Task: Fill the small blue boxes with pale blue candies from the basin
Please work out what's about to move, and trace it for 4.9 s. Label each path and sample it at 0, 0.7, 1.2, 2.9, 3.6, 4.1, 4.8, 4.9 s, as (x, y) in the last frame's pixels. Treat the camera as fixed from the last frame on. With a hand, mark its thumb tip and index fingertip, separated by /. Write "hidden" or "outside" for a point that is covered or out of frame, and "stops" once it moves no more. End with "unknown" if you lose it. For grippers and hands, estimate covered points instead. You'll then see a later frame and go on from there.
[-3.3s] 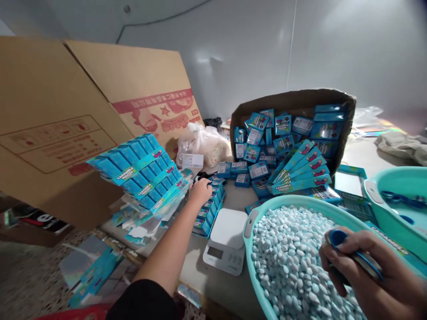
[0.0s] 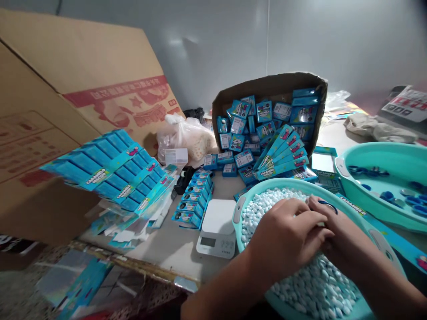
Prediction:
bunch of round blue plastic pieces: (326, 210) (319, 215) (319, 213) (310, 223) (321, 221) (322, 220) (322, 221) (318, 223)
round blue plastic piece: hidden (291, 219) (186, 193) hidden hidden hidden hidden hidden
round blue plastic piece: hidden hidden hidden (292, 223) (188, 198) (184, 202) (185, 200) hidden
left hand: (332, 233)/(325, 222) (285, 232)/(297, 228) (190, 193)/(191, 189) (290, 230)/(282, 228) (194, 195)/(189, 200) (190, 198)/(186, 201) (192, 197)/(190, 203) (191, 198)/(191, 201)
right hand: (305, 203)/(304, 207) (301, 200)/(304, 211) (300, 204)/(309, 210) (294, 206)/(298, 225) (294, 211)/(304, 228) (295, 211)/(303, 224) (295, 213)/(301, 228) (294, 214)/(300, 231)

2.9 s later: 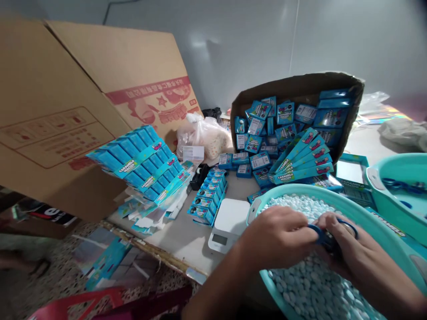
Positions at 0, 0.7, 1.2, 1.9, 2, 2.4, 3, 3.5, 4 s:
bunch of round blue plastic pieces: (338, 236) (352, 235) (352, 234) (352, 235) (347, 237) (326, 235) (328, 239) (334, 250) (332, 257)
round blue plastic piece: (316, 233) (204, 194) (199, 198) (200, 196) hidden hidden hidden hidden hidden
left hand: (313, 240)/(303, 236) (209, 192)/(204, 197) (205, 194)/(201, 197) (207, 194)/(204, 200) (207, 195)/(206, 198) (250, 211)/(252, 206) (355, 284)/(342, 249) (342, 263)/(337, 250) (349, 273)/(342, 253)
right hand: (319, 215)/(322, 236) (320, 220)/(329, 240) (320, 221)/(327, 235) (320, 223)/(325, 240) (318, 224)/(323, 242) (306, 226)/(312, 242) (318, 242)/(314, 241) (332, 256)/(319, 250) (322, 252)/(321, 255)

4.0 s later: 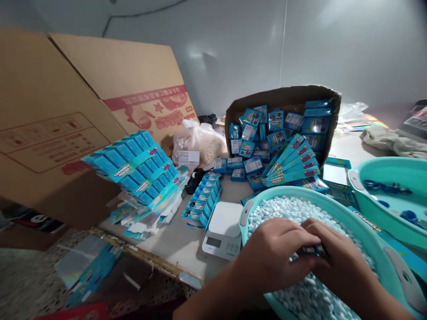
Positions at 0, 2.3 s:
bunch of round blue plastic pieces: (315, 251) (334, 249)
left hand: (326, 262)/(320, 244) (199, 199)/(198, 190)
right hand: (307, 247)/(305, 250) (298, 238)/(321, 253)

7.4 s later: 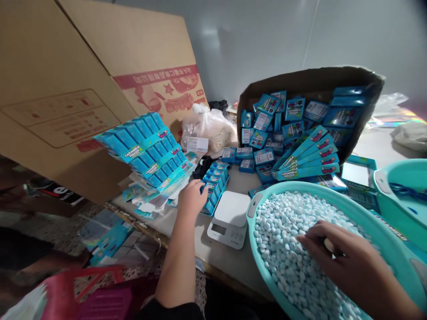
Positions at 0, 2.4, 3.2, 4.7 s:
bunch of round blue plastic pieces: (330, 246) hidden hidden (363, 248)
left hand: (206, 187)/(206, 184) (195, 200)/(198, 195) (196, 197)/(196, 193) (279, 230)/(281, 223)

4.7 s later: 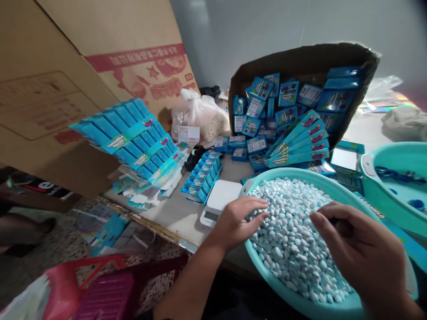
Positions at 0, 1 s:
left hand: (267, 215)/(269, 208) (289, 158)/(280, 157)
right hand: (312, 216)/(319, 225) (310, 204)/(318, 215)

